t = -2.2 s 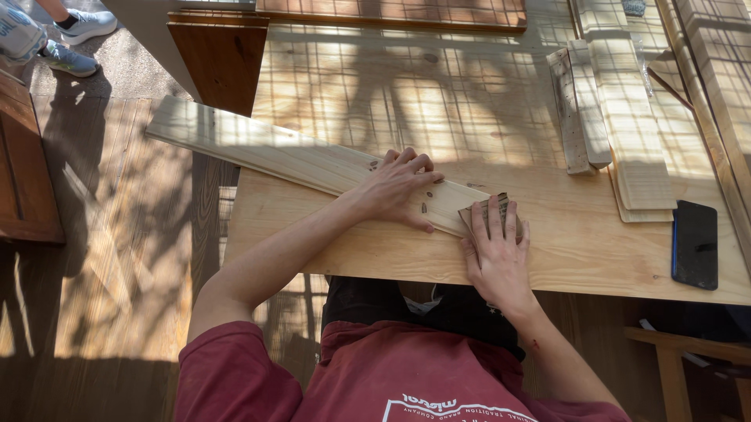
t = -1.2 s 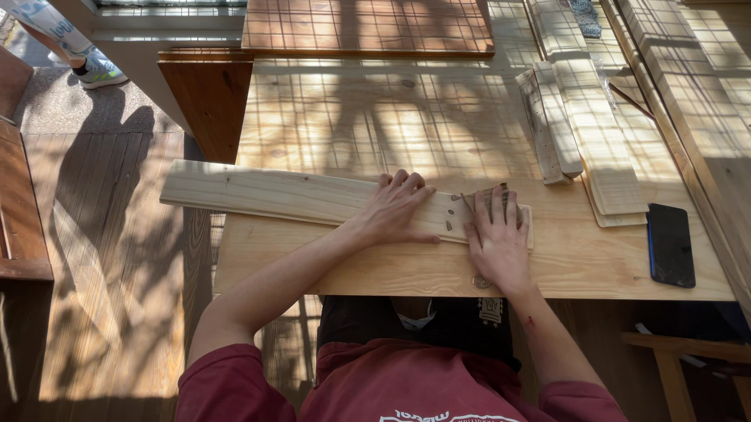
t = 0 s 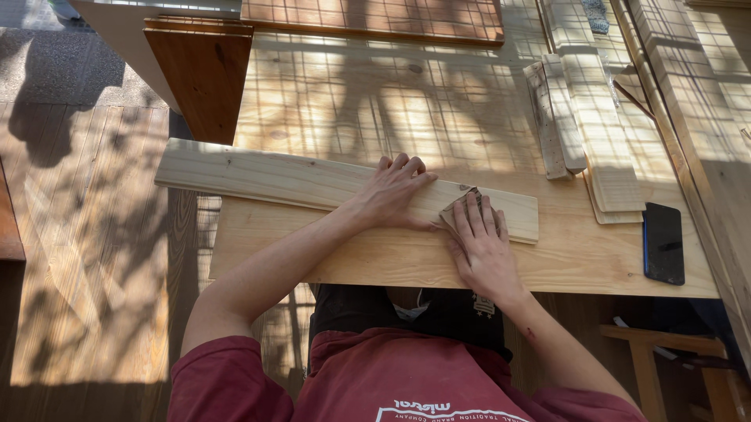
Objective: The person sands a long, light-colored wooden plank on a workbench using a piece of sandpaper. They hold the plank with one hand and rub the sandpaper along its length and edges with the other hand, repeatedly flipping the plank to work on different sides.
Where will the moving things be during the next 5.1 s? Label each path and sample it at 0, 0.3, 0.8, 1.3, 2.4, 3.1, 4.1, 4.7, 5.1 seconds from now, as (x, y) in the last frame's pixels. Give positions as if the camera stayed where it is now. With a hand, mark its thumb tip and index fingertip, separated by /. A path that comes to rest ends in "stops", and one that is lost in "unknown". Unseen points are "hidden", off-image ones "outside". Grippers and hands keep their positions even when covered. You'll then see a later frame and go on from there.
long light wooden plank: (346, 188) (348, 188) (350, 189) (348, 190) (362, 192) (357, 191) (361, 193) (359, 198) (317, 202)
piece of sandpaper: (469, 212) (499, 197) (479, 198) (462, 204) (535, 178) (533, 169) (559, 175) (595, 196) (552, 205)
left hand: (435, 233)/(433, 180) (436, 234)/(433, 181) (436, 234)/(435, 181) (436, 237)/(434, 180) (438, 197)/(432, 188) (430, 199)/(432, 186) (431, 200)/(432, 191) (430, 204)/(434, 198) (452, 209)/(467, 204)
right hand: (449, 243)/(454, 203) (476, 220)/(479, 187) (464, 225)/(459, 195) (441, 235)/(445, 198) (503, 202)/(508, 170) (507, 191)/(512, 159) (527, 193)/(537, 162) (572, 207)/(585, 184) (533, 220)/(530, 199)

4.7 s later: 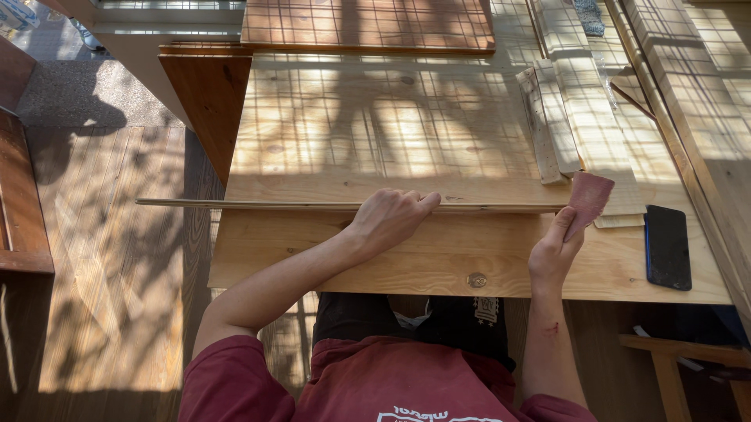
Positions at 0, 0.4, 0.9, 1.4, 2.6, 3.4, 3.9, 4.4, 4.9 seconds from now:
long light wooden plank: (352, 207) (312, 212) (312, 217) (310, 217) (303, 221) (300, 214) (305, 212) stops
piece of sandpaper: (588, 199) (544, 210) (522, 219) (516, 220) (503, 222) (500, 225) (504, 215) (497, 221) (498, 209)
left hand: (422, 211)/(426, 205) (445, 216)/(459, 211) (452, 246)/(472, 180) (479, 248)/(482, 175) (469, 266)/(481, 199) (465, 251)/(477, 184) (466, 258)/(481, 191) (467, 257)/(464, 190) (471, 264)/(470, 199)
right hand: (565, 210)/(579, 188) (525, 225)/(522, 204) (512, 234)/(514, 208) (515, 236)/(487, 215) (501, 232)/(472, 212) (498, 228)/(466, 216) (507, 217)/(469, 194) (494, 231)/(474, 210) (492, 220)/(474, 200)

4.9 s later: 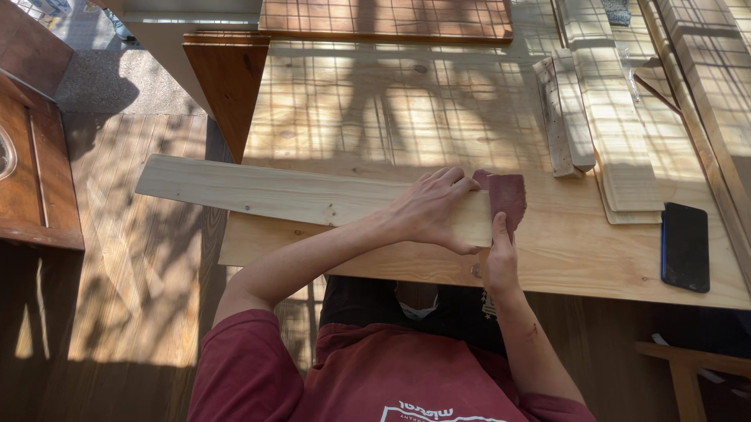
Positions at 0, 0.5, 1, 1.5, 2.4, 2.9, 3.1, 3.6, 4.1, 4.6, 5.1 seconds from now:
long light wooden plank: (317, 199) (314, 195) (321, 194) (334, 193) (384, 198) (394, 199) (392, 199) (408, 209) stops
piece of sandpaper: (506, 202) (502, 235) (518, 218) (543, 213) (495, 209) (470, 198) (459, 204) (460, 204) (434, 205) (432, 213) (400, 210)
left hand: (475, 255)/(477, 190) (473, 247)/(471, 179) (479, 253)/(481, 179) (432, 239)/(442, 163) (432, 236)/(438, 182) (413, 234)/(417, 179) (411, 235)/(415, 181) (423, 240)/(433, 184) (407, 240)/(418, 184) (400, 208)/(405, 213) (397, 236)/(406, 222)
right hand: (498, 212)/(482, 192) (497, 246)/(478, 219) (522, 222)/(485, 201) (517, 221)/(523, 202) (466, 225)/(472, 200) (445, 222)/(450, 191) (441, 237)/(439, 204) (443, 235)/(442, 201) (420, 243)/(419, 207) (455, 228)/(441, 223) (417, 241)/(414, 235)

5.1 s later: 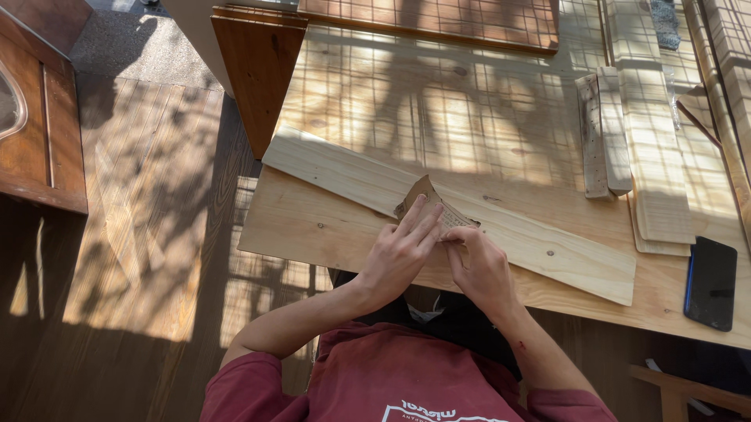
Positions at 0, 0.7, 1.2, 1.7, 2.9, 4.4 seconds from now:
long light wooden plank: (446, 212) (452, 214) (468, 230) (470, 230) stops
piece of sandpaper: (434, 210) (417, 186) (439, 204) (427, 205) (318, 169) (290, 155)
left hand: (429, 236)/(440, 223) (423, 218)/(442, 196) (440, 239)/(463, 215) (429, 242)/(452, 221) (339, 196)/(351, 170) (306, 173)/(317, 146)
right hand: (447, 243)/(446, 237) (462, 251)/(491, 196) (458, 260)/(486, 206) (439, 251)/(468, 197) (402, 244)/(419, 187) (401, 238)/(418, 187)

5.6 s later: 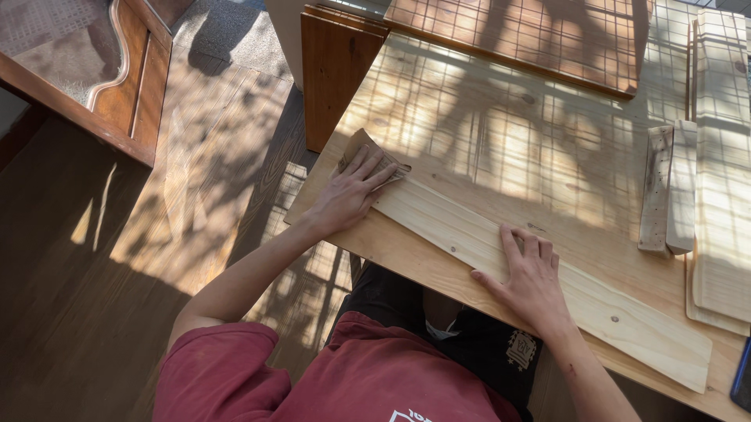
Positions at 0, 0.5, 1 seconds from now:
long light wooden plank: (516, 260) (498, 257) (482, 247)
piece of sandpaper: (371, 162) (407, 182) (460, 219)
left hand: (383, 190)/(399, 167) (416, 213)/(434, 189) (457, 254)/(482, 234)

